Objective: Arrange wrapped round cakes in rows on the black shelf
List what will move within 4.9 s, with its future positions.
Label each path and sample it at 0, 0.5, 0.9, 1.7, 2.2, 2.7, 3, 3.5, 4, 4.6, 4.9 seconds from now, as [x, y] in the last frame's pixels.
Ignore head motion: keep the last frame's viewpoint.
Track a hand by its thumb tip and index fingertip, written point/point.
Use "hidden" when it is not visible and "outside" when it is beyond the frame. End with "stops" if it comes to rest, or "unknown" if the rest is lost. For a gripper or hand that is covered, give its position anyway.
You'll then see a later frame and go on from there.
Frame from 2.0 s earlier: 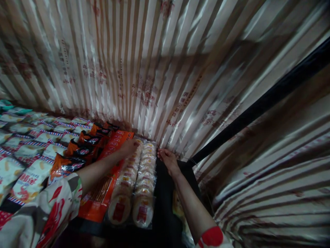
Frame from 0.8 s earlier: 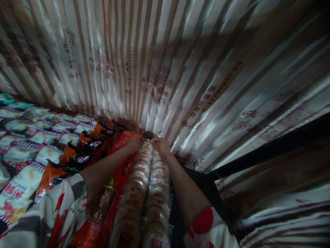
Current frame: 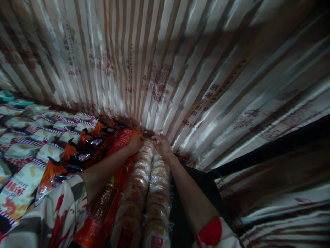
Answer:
left hand: [141, 143]/[144, 142] [141, 142]/[143, 141] [138, 143]/[137, 143] [141, 147]/[142, 148] [142, 145]/[143, 146] [138, 152]/[136, 156] [136, 156]/[137, 157] [137, 154]/[138, 155] stops
right hand: [152, 141]/[150, 140] [152, 144]/[150, 144] [152, 144]/[150, 145] [152, 144]/[151, 143] [153, 148]/[151, 149] [152, 148]/[151, 150] [152, 148]/[151, 149] [153, 148]/[151, 147] [152, 157]/[151, 157] [153, 154]/[152, 156] [153, 154]/[152, 155]

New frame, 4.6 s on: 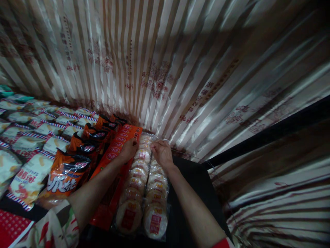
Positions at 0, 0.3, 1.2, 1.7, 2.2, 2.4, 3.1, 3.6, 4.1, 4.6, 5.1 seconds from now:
left hand: [138, 146]/[138, 147] [137, 145]/[137, 146] [135, 154]/[135, 157] [135, 154]/[136, 155] [136, 151]/[137, 153] [136, 151]/[137, 152] [137, 150]/[137, 152] [136, 152]/[135, 153] [136, 152]/[135, 154] [136, 152]/[135, 153] [133, 159]/[132, 162]

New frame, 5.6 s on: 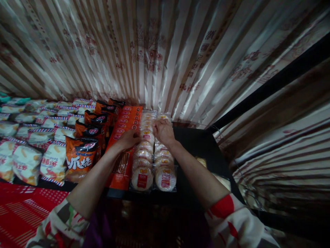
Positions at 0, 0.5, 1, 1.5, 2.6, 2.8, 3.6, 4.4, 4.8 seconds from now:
wrapped round cake: [144, 156] [144, 156] [144, 156] [144, 156] [144, 152] [144, 153] [144, 150] stops
left hand: [141, 139]/[139, 142] [141, 135]/[142, 135] [142, 134]/[142, 135] [140, 134]/[141, 134] [138, 142]/[139, 144] [138, 141]/[139, 143] [136, 141]/[134, 144] [135, 150]/[136, 152] [136, 148]/[137, 149]
right hand: [154, 127]/[154, 128] [154, 127]/[153, 128] [152, 131]/[151, 131] [152, 134]/[152, 135] [151, 135]/[151, 136] [151, 135]/[151, 135] [151, 141]/[151, 143] [151, 141]/[151, 142] [152, 147]/[151, 145]

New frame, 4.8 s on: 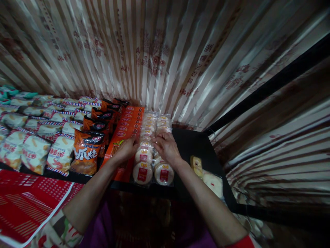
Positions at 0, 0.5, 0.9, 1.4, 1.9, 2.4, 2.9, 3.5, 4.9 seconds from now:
wrapped round cake: [143, 173] [143, 173] [143, 174] [143, 175] [143, 165] stops
left hand: [138, 145]/[139, 145] [138, 144]/[138, 144] [137, 161]/[137, 162] [136, 163]/[136, 162] [134, 157]/[137, 152] [134, 158]/[138, 153] [136, 151]/[137, 150] [159, 116]/[161, 117] [160, 114]/[161, 115]
right hand: [154, 144]/[153, 142] [153, 145]/[153, 147] [152, 145]/[152, 147] [152, 145]/[152, 147] [152, 145]/[151, 147] [147, 155]/[147, 154] [159, 142]/[156, 141] [176, 120]/[174, 119] [171, 120]/[171, 123]

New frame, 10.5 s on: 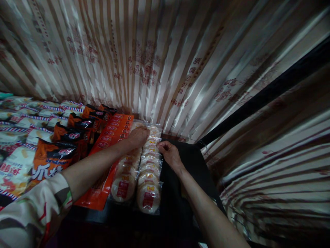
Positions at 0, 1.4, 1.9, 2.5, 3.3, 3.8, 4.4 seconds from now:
left hand: [147, 136]/[147, 138] [145, 139]/[146, 140] [144, 140]/[146, 141] [145, 139]/[147, 141] [146, 146]/[147, 148] [145, 146]/[147, 149] [147, 145]/[147, 146]
right hand: [158, 146]/[159, 148] [160, 146]/[162, 153] [158, 153]/[160, 156] [159, 149]/[159, 152] [159, 155]/[162, 161] [157, 160]/[160, 164] [158, 157]/[161, 162]

